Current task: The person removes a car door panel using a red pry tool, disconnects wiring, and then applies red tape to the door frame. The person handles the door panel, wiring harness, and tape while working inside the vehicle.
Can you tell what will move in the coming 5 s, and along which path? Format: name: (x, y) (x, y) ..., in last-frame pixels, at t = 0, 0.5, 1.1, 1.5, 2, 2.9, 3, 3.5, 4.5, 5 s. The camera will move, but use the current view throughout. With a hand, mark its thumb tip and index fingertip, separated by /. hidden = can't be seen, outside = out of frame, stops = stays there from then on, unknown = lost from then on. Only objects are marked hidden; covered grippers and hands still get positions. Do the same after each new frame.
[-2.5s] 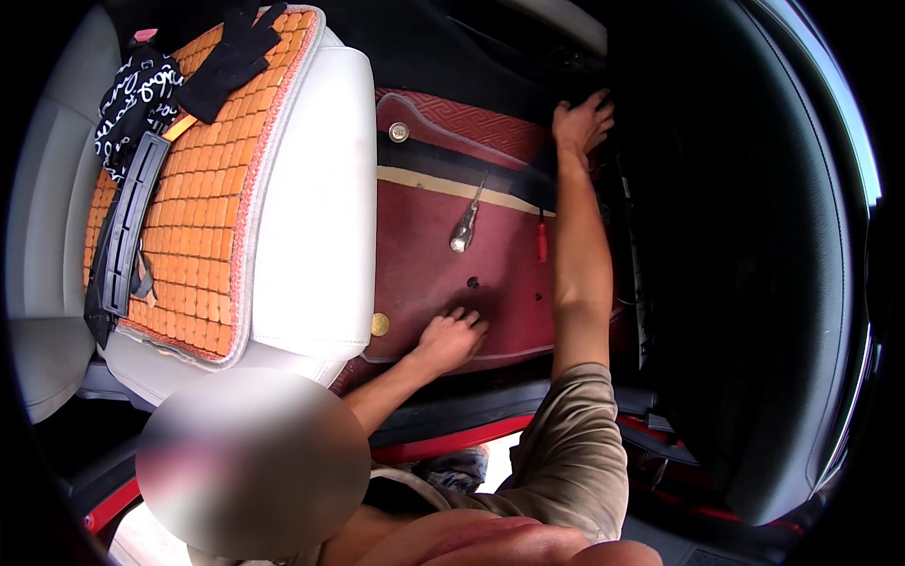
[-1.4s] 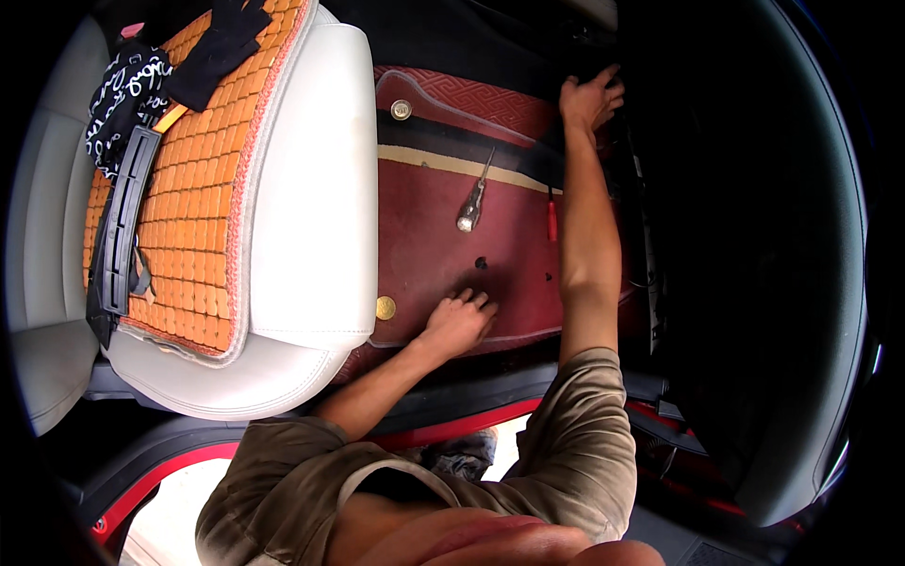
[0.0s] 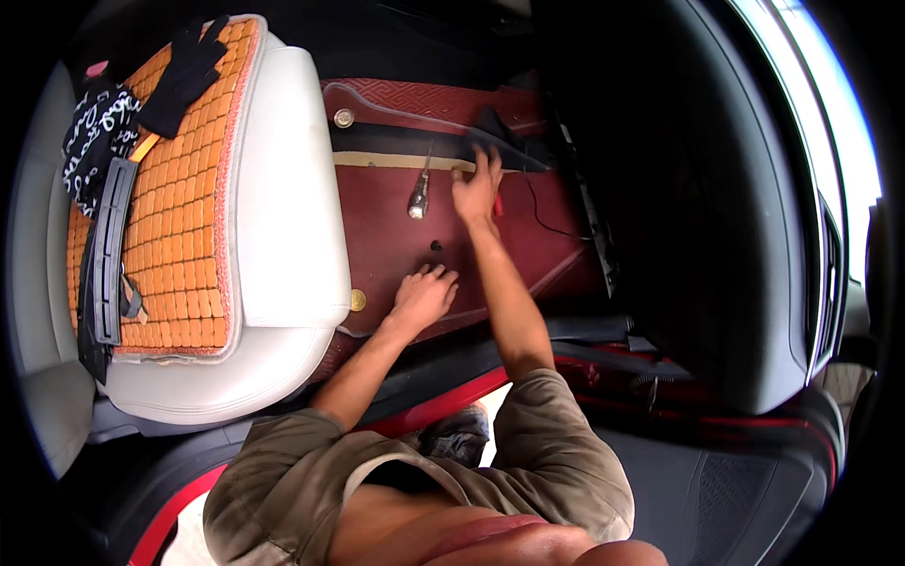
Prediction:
red tape roll: hidden hidden outside outside (444, 554) (401, 560) (402, 561) (424, 530) outside outside
left hand: (452, 287)/(450, 279) (458, 261)/(457, 250) (476, 249)/(477, 240) (485, 260)/(492, 251) (514, 455)/(536, 434) (370, 499)/(406, 521) (360, 475)/(403, 509) (394, 548)/(409, 491) outside outside/(492, 553)
right hand: (456, 171)/(479, 145) (427, 424)/(445, 406) outside outside (465, 561)/(490, 560) (435, 524)/(443, 499) (442, 524)/(445, 500) (440, 504)/(429, 484) outside outside/(509, 545)

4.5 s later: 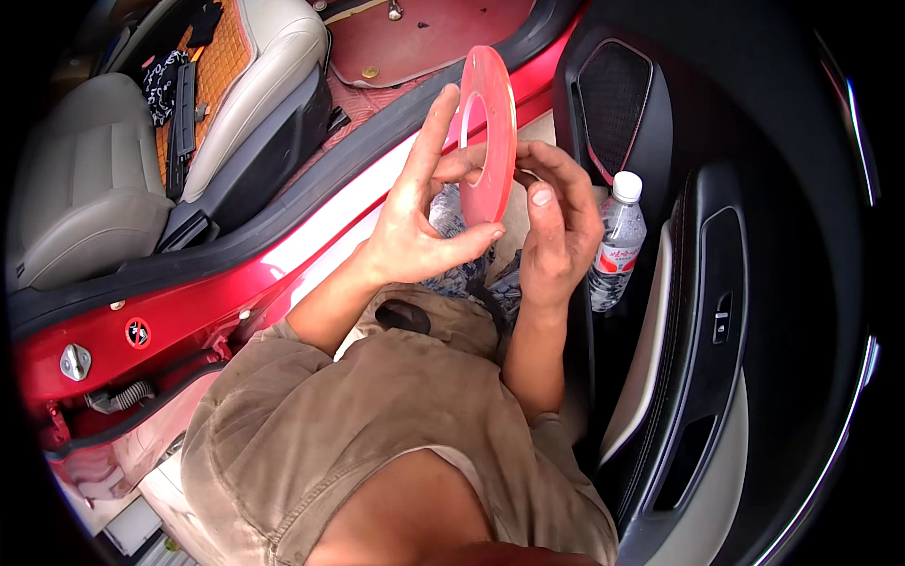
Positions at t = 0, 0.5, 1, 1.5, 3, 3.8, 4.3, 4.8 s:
red tape roll: (485, 137) (494, 188) (480, 235) (479, 225) (407, 194) (457, 222) (451, 213) (437, 215)
left hand: (496, 228)/(445, 83) (491, 251)/(491, 120) (470, 240)/(490, 152) (475, 238)/(475, 163) (407, 229)/(436, 143) (436, 238)/(475, 195) (437, 218)/(467, 174) (443, 258)/(452, 175)
right hand: (536, 193)/(537, 147) (516, 164)/(530, 125) (516, 181)/(500, 161) (533, 167)/(507, 167) (456, 184)/(466, 163) (495, 201)/(505, 177) (487, 210)/(509, 183) (456, 229)/(461, 218)

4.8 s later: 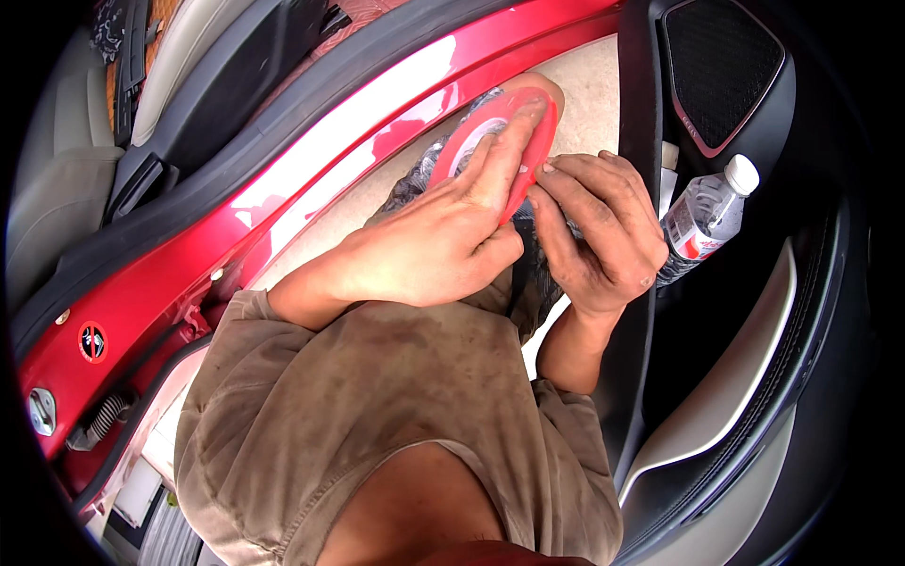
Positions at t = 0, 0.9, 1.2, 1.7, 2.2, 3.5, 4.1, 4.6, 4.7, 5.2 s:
red tape roll: (491, 153) (469, 157) (455, 158) (453, 159) (456, 159) (449, 139) (398, 58) (388, 80) (388, 104) (489, 186)
left hand: (504, 221)/(530, 100) (496, 227)/(530, 127) (495, 231)/(521, 135) (489, 235)/(532, 146) (492, 236)/(537, 145) (497, 184)/(504, 125) (466, 137)/(474, 65) (463, 159)/(422, 55) (462, 180)/(431, 87) (439, 262)/(447, 213)
right hand: (533, 183)/(550, 172) (537, 197)/(551, 181) (544, 203)/(548, 189) (545, 210)/(551, 195) (546, 205)/(554, 193) (522, 155)/(522, 158) (549, 152)/(523, 125) (470, 154)/(481, 150) (470, 174)/(483, 178) (509, 248)/(512, 260)

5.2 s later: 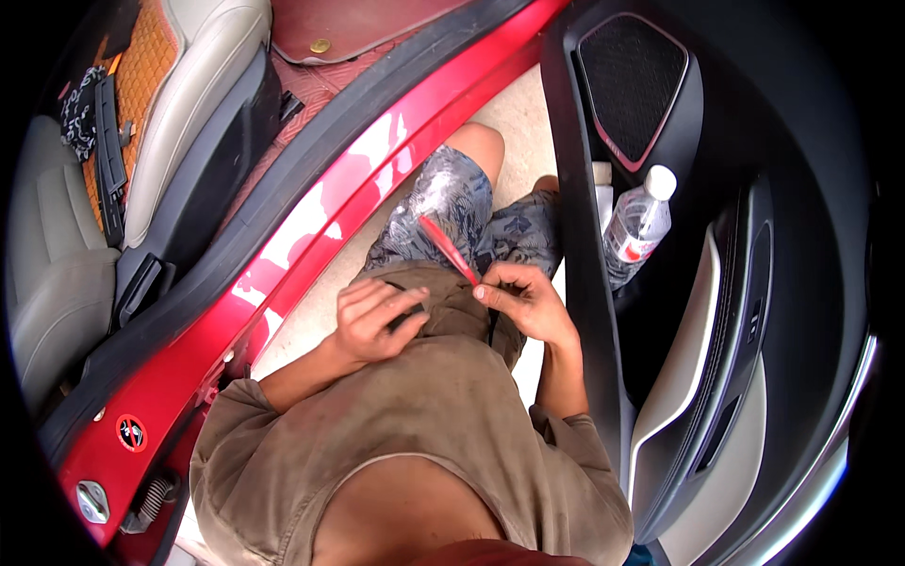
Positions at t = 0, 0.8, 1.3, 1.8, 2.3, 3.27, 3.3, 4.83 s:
red tape roll: (448, 248) (432, 296) (417, 335) (425, 238) (376, 24) (369, 31) stops
short strip of red tape: hidden hidden (467, 371) (506, 339) (509, 241) (476, 192) (476, 191) (501, 201)
left hand: (422, 314)/(420, 275) (467, 346)/(474, 315) (449, 379)/(466, 355) (410, 235)/(439, 222) (415, 26)/outside (463, 174)/(465, 172) (462, 172)/(464, 171) (496, 187)/(502, 178)
right hand: (476, 290)/(481, 299) (467, 349)/(474, 354) (483, 370)/(488, 385) (521, 345)/(517, 338) (504, 259)/(503, 243) (484, 209)/(491, 213) (484, 208)/(492, 210) (545, 268)/(576, 229)

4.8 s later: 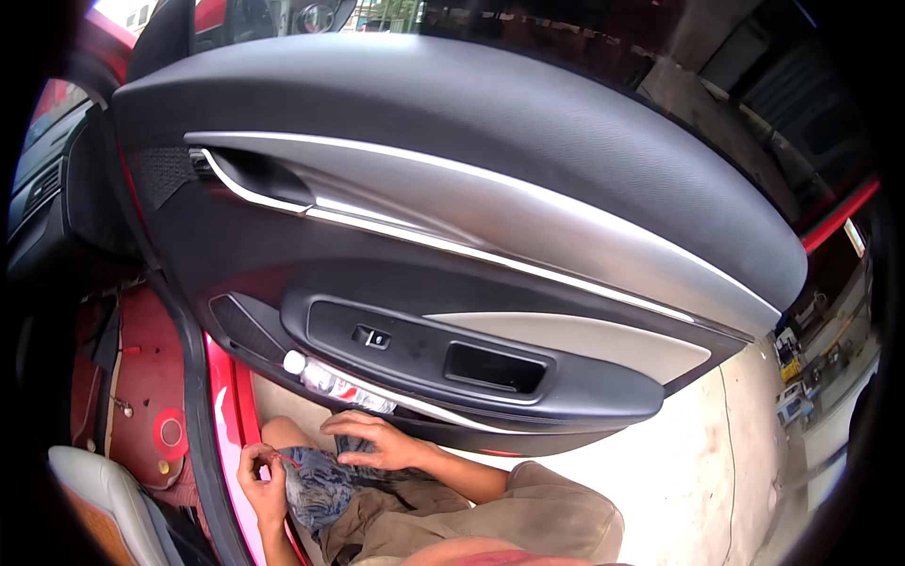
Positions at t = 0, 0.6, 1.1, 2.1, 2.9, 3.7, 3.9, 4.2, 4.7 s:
short strip of red tape: (287, 460) (305, 414) hidden hidden hidden hidden hidden hidden hidden
left hand: (279, 457)/(271, 452) (284, 411)/(281, 399) unknown
right hand: (340, 459)/(323, 426) (468, 535)/(452, 524) (657, 541)/(653, 535) unknown

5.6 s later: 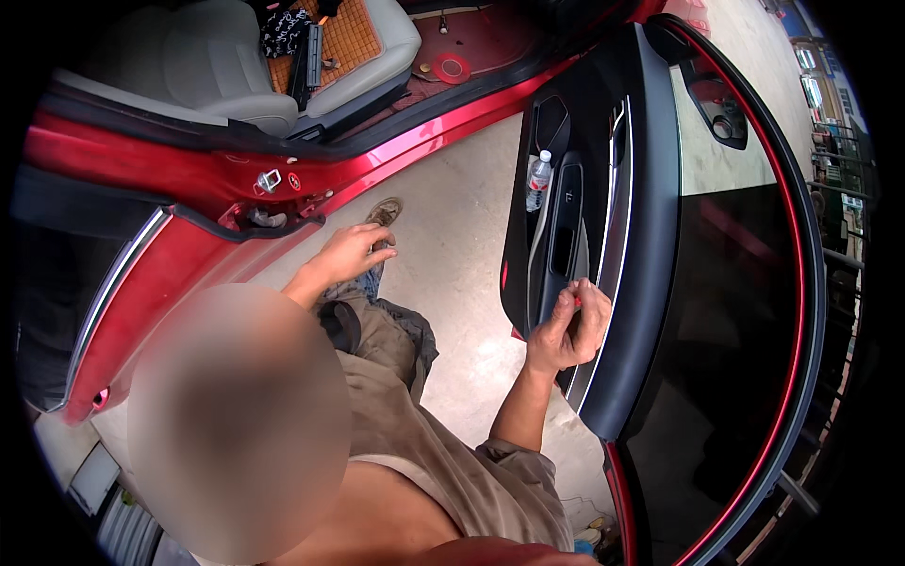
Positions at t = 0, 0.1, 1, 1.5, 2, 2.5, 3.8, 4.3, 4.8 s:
red tape roll: (451, 67) (451, 67) (455, 59) (466, 102) (468, 118) (472, 134) (462, 129) (460, 128) (486, 174)
left hand: (394, 254)/(388, 243) (387, 211)/(384, 203) (454, 71)/(452, 61) (451, 137)/(467, 109) (446, 144)/(463, 127) (445, 154)/(466, 142) (464, 172)/(468, 126) (470, 174)/(469, 125) (469, 207)/(493, 175)
right hand: (565, 286)/(578, 277) (513, 212)/(515, 204) (456, 249)/(448, 243) (486, 165)/(492, 158) (457, 143)/(466, 135) (463, 161)/(469, 158) (454, 187)/(457, 192) (457, 184)/(462, 190) (473, 225)/(479, 232)

